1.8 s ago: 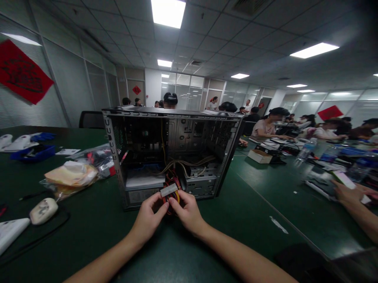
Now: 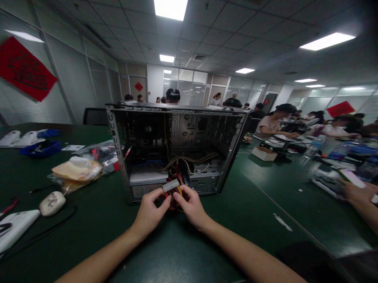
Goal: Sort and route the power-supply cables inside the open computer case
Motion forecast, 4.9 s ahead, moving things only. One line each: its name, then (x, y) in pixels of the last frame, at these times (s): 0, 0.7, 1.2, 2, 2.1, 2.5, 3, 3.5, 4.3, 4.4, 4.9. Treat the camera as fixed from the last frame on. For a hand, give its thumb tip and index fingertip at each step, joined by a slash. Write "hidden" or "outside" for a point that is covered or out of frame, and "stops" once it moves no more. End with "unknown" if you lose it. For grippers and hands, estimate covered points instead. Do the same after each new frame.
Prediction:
multicolored power cable bundle with white connector: (171, 186) (171, 187) (170, 187) (167, 189) (167, 189) (165, 192) (165, 193) (164, 196) (165, 198) (166, 196) (169, 191)
left hand: (170, 197)/(173, 193) (171, 197)/(173, 192) (171, 197)/(174, 190) (170, 196)/(171, 194) (170, 197)/(172, 196) (168, 197)/(170, 198) (171, 198)/(171, 200) (168, 198)/(168, 202) (169, 202)/(171, 201) (170, 202)/(172, 198) (168, 195)/(172, 202)
right hand: (174, 194)/(174, 198) (174, 194)/(175, 199) (173, 196)/(172, 197) (171, 197)/(171, 202) (171, 197)/(172, 202) (171, 202)/(170, 205) (171, 200)/(171, 204) (171, 203)/(170, 205) (170, 208)/(170, 212) (171, 206)/(171, 211) (169, 209)/(171, 208)

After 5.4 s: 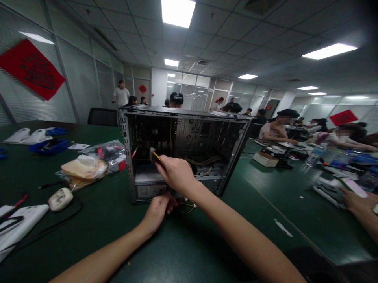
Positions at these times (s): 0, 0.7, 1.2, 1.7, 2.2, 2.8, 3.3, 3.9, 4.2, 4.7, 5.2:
multicolored power cable bundle with white connector: (155, 156) (151, 149) (151, 148) hidden hidden hidden hidden hidden hidden hidden (160, 162)
left hand: (170, 191)/(177, 207) (173, 196)/(177, 214) (174, 197)/(178, 215) (175, 197)/(178, 215) (176, 199)/(179, 218) (177, 201)/(178, 221) (175, 200)/(178, 219) (176, 200)/(173, 217) (173, 197)/(170, 211) (161, 182)/(163, 186) (147, 173)/(159, 164)
right hand: (158, 165)/(159, 163) (153, 149)/(154, 151) (153, 149)/(154, 150) (153, 149)/(155, 150) (152, 149)/(154, 149) (152, 149)/(151, 152) (148, 149)/(149, 151) (149, 149)/(149, 153) (151, 150)/(149, 153) (150, 154)/(152, 157) (175, 214)/(170, 211)

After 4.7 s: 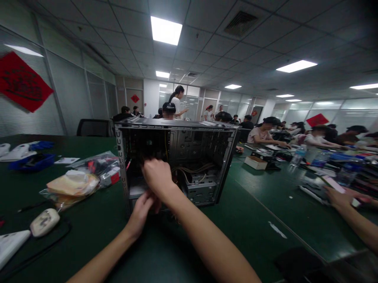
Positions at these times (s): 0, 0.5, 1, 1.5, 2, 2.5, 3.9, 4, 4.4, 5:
multicolored power cable bundle with white connector: hidden (156, 173) (151, 183) (152, 191) (184, 233) (182, 202) (179, 202) (179, 202) (179, 201) (175, 201)
left hand: (158, 194)/(159, 197) (143, 185)/(155, 175) (149, 195)/(152, 200) (147, 186)/(154, 183) (186, 238)/(185, 236) (179, 210)/(181, 217) (175, 214)/(176, 215) (175, 213)/(176, 215) (176, 213)/(178, 213) (174, 210)/(178, 206)
right hand: (146, 165)/(148, 168) (173, 227)/(168, 224) (171, 226)/(166, 224) (172, 223)/(167, 222) (180, 248)/(170, 223) (178, 207)/(171, 203) (178, 208)/(170, 205) (178, 208)/(170, 204) (178, 208)/(169, 205) (177, 210)/(169, 208)

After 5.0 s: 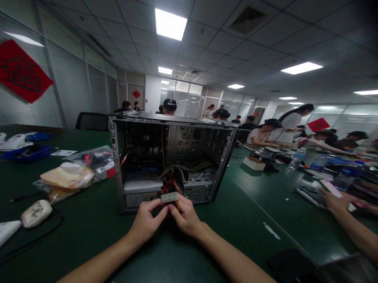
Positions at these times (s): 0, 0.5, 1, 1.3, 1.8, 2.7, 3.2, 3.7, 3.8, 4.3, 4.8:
left hand: (168, 207)/(173, 203) (169, 209)/(172, 204) (169, 208)/(173, 203) (170, 209)/(172, 208) (168, 210)/(172, 207) (170, 209)/(170, 214) (168, 210)/(169, 213) (171, 211)/(173, 214) (171, 210)/(174, 211) (168, 209)/(170, 214) (170, 210)/(171, 215)

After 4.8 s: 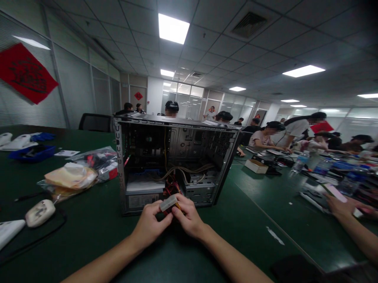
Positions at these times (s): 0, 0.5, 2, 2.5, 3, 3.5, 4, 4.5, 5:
multicolored power cable bundle with white connector: (169, 203) (168, 203) (166, 206) (164, 207) (163, 207) (163, 209) (162, 209) stops

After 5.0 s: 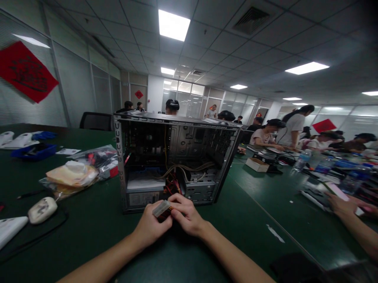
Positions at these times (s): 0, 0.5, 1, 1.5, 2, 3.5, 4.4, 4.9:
multicolored power cable bundle with white connector: (162, 209) (162, 208) (159, 196) (161, 199) (162, 201) (172, 176) (172, 173) (154, 166)
left hand: (171, 215)/(171, 217) (172, 214)/(172, 215) (164, 195)/(171, 197) (170, 201)/(173, 197) (168, 204)/(173, 201) (172, 217)/(177, 211) (156, 191)/(159, 184) (152, 195)/(155, 173)
right hand: (173, 213)/(161, 211) (173, 212)/(162, 212) (168, 209)/(168, 190) (166, 212)/(167, 206) (166, 215)/(168, 214) (145, 155)/(147, 159) (146, 155)/(144, 159) (147, 201)/(149, 195)

